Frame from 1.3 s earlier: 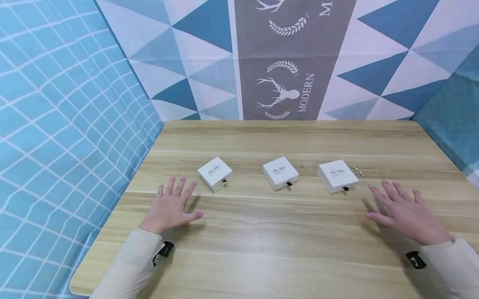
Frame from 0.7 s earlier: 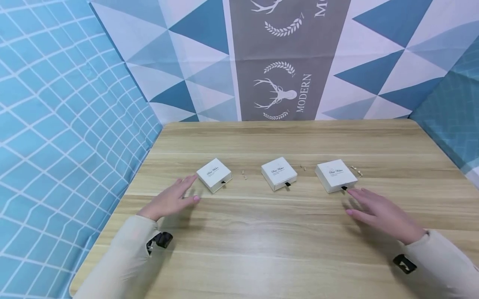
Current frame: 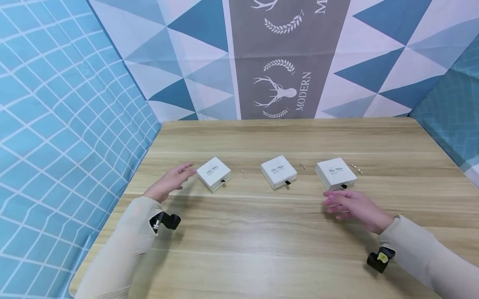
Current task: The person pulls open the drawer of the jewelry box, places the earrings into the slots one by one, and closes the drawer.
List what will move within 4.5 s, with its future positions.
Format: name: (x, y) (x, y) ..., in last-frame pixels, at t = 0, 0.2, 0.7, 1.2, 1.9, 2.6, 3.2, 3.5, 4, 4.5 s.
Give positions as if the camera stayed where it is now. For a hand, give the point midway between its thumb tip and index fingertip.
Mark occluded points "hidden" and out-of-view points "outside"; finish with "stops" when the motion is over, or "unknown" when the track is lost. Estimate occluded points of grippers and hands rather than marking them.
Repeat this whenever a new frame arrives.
left hand: (188, 168) (186, 164) (198, 163) (201, 170) (202, 170) (205, 170) stops
right hand: (324, 197) (314, 203) (290, 204) (255, 198) (226, 186) (221, 185) (217, 184) (217, 183) (218, 187) (219, 188)

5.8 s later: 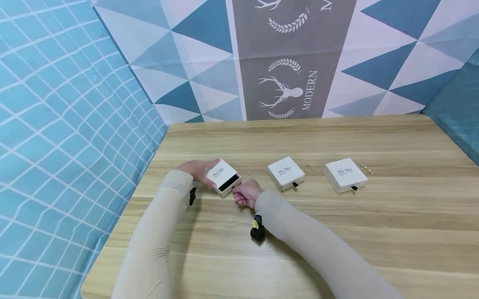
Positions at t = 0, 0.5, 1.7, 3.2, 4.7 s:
right hand: (227, 193) (229, 195) (234, 199) (239, 202) (248, 179)

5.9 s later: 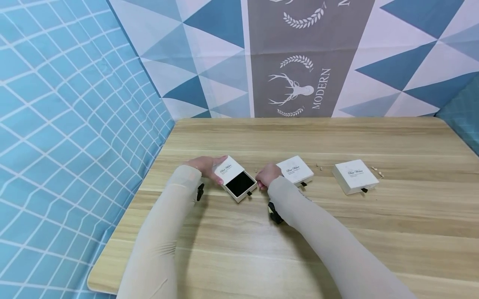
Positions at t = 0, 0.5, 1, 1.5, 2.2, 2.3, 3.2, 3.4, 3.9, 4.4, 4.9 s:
small star-shaped stud earring: hidden (256, 177) (258, 173) (257, 175) (248, 180) stops
right hand: (254, 182) (255, 182) (255, 175) (253, 176) (246, 181) (245, 181) (243, 183) (244, 184) (242, 181) (244, 181) (241, 174)

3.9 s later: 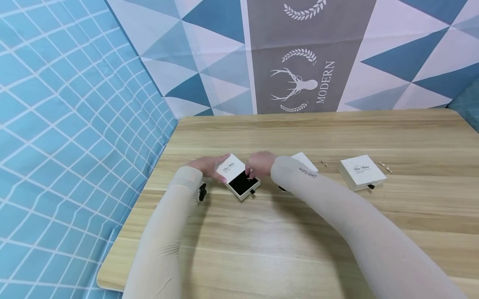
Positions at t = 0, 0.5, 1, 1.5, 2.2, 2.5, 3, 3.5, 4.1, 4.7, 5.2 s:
small star-shaped stud earring: (259, 169) (259, 169) (259, 169) (259, 169) (261, 170) (260, 169) (261, 165) (262, 165) (255, 170) (247, 172) (245, 173)
right hand: (245, 179) (246, 180) (244, 172) (257, 163) (256, 170) (256, 170) (258, 166) (258, 166) (252, 170) (250, 174) (249, 175)

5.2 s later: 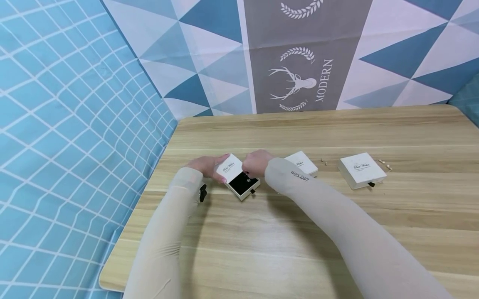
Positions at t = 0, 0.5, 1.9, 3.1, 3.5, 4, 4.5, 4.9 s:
right hand: (248, 174) (247, 175) (245, 177) (245, 174) (244, 177) (252, 192) (253, 199) (253, 197)

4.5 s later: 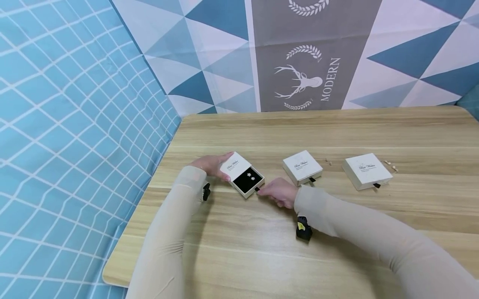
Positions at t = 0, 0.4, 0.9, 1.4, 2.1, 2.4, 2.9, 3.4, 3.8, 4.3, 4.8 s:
white jewelry box with sliding drawer: (242, 174) (242, 174) (242, 174) (242, 174) (242, 174) (242, 174) (240, 173) (239, 172) (237, 170) stops
right hand: (256, 198) (257, 196) (258, 194) (258, 192) (258, 195) (256, 192) (255, 188) (252, 185) (248, 183) (244, 180) (240, 181)

